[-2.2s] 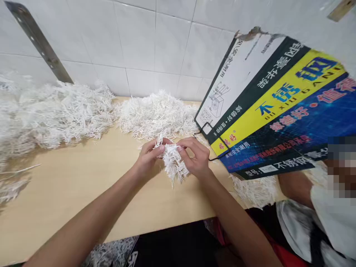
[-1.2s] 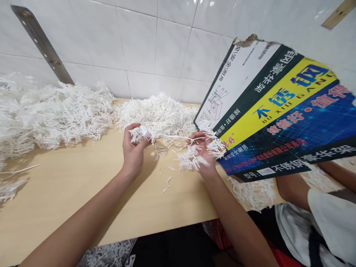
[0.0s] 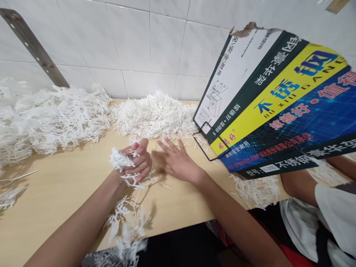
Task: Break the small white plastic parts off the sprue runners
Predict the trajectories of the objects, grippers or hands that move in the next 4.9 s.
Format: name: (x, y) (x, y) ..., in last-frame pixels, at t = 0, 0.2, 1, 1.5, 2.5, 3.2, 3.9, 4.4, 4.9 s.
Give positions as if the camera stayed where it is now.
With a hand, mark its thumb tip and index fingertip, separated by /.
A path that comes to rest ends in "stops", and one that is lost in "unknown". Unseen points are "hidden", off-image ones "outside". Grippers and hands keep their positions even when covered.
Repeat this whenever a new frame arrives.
white plastic sprue runner with small parts: (131, 197) (137, 197) (126, 191) (136, 199) (139, 190) stops
left hand: (134, 135)/(137, 151) (153, 143)/(151, 150) (118, 124)/(123, 138) (158, 145)/(159, 146) (165, 151)/(160, 155) (165, 153)/(163, 154) unknown
right hand: (157, 168)/(152, 151) (170, 147)/(166, 144) (143, 179)/(134, 168) (162, 152)/(161, 147) (167, 147)/(166, 151) (166, 149)/(166, 150) (182, 138)/(179, 143) (166, 150)/(164, 153) (181, 138)/(177, 133)

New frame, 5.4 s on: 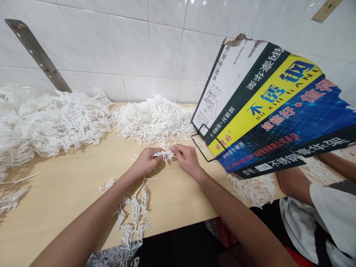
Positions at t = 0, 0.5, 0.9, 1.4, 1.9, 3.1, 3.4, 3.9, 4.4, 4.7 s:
left hand: (161, 160)/(163, 162) (163, 156)/(158, 159) (161, 165)/(159, 168) (164, 156)/(161, 161) (162, 159)/(161, 164) (157, 161)/(157, 163) (160, 162)/(157, 165) (163, 161)/(164, 164) (156, 158)/(158, 159) (155, 160)/(160, 158)

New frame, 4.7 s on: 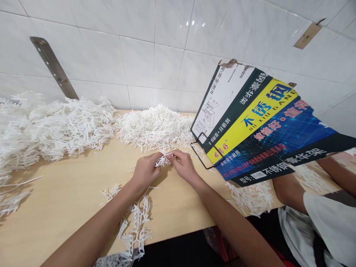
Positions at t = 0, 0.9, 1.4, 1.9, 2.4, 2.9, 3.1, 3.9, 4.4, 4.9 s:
white plastic sprue runner with small parts: (144, 197) (148, 195) (148, 193) (151, 196) (152, 195) (161, 195) (164, 196) (159, 193) (157, 186) (159, 192)
left hand: (156, 166)/(161, 163) (155, 167)/(158, 166) (153, 160)/(156, 160) (158, 166)/(160, 165) (155, 163)/(160, 158) (166, 158)/(163, 165) (170, 157)/(166, 165) (163, 154)/(158, 162) (154, 147)/(149, 154) (165, 155)/(162, 162)
right hand: (168, 154)/(167, 158) (166, 156)/(166, 162) (181, 145)/(174, 145) (169, 156)/(167, 163) (169, 153)/(163, 156) (174, 154)/(173, 163) (179, 152)/(176, 161) (166, 160)/(167, 167) (169, 160)/(168, 160) (167, 158)/(163, 159)

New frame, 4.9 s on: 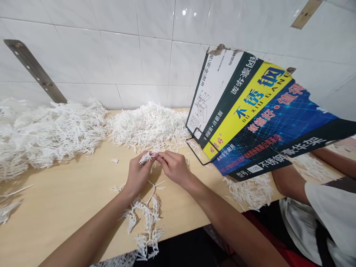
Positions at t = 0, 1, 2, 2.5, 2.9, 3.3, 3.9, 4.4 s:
white plastic sprue runner with small parts: (151, 193) (146, 193) (140, 200) (141, 199) stops
left hand: (156, 155)/(154, 162) (147, 155)/(147, 161) (161, 166)/(158, 169) (162, 161)/(155, 166) (160, 161)/(156, 166) (160, 166)/(150, 169) (164, 163)/(155, 170) (166, 163)/(158, 170)
right hand: (159, 157)/(156, 159) (163, 152)/(160, 145) (157, 157)/(157, 158) (162, 151)/(163, 153) (158, 156)/(158, 159) (175, 142)/(173, 144) (167, 151)/(167, 155) (173, 149)/(172, 157)

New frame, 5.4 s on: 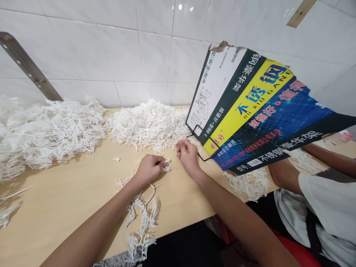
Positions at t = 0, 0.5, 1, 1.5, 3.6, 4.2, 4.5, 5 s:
white plastic sprue runner with small parts: (149, 197) (149, 196) (151, 195) (151, 195) (152, 194) (151, 196) (153, 193) (163, 184)
left hand: (167, 163)/(160, 170) (167, 157)/(160, 166) (169, 159)/(166, 167) (168, 158)/(163, 154) (163, 153)/(162, 162) (163, 156)/(160, 166) (163, 151)/(162, 161) (164, 158)/(166, 156)
right hand: (181, 139)/(179, 146) (164, 152)/(161, 151) unknown

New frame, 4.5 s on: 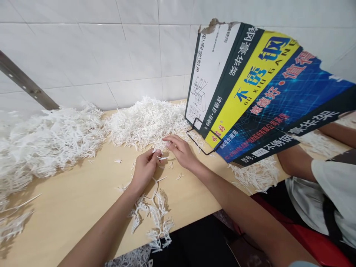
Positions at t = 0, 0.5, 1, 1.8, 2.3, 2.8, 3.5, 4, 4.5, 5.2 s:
white plastic sprue runner with small parts: (154, 193) (164, 182) (149, 182) (154, 177) (148, 168) (158, 166) (151, 170) (152, 176) (148, 176) (151, 171)
left hand: (160, 149)/(161, 160) (162, 157)/(165, 153) (132, 154)/(133, 157) (132, 145)/(134, 148) (130, 139)/(128, 143) (150, 156)/(150, 163) (146, 158)/(150, 159) (159, 159)/(161, 157) unknown
right hand: (165, 144)/(160, 142) (177, 134)/(176, 138) (167, 156)/(164, 162) (159, 160)/(151, 160) (155, 159)/(157, 161) (156, 160)/(160, 158) (158, 155)/(163, 153) (160, 152)/(161, 153) (153, 154)/(153, 151) (160, 142)/(162, 143)

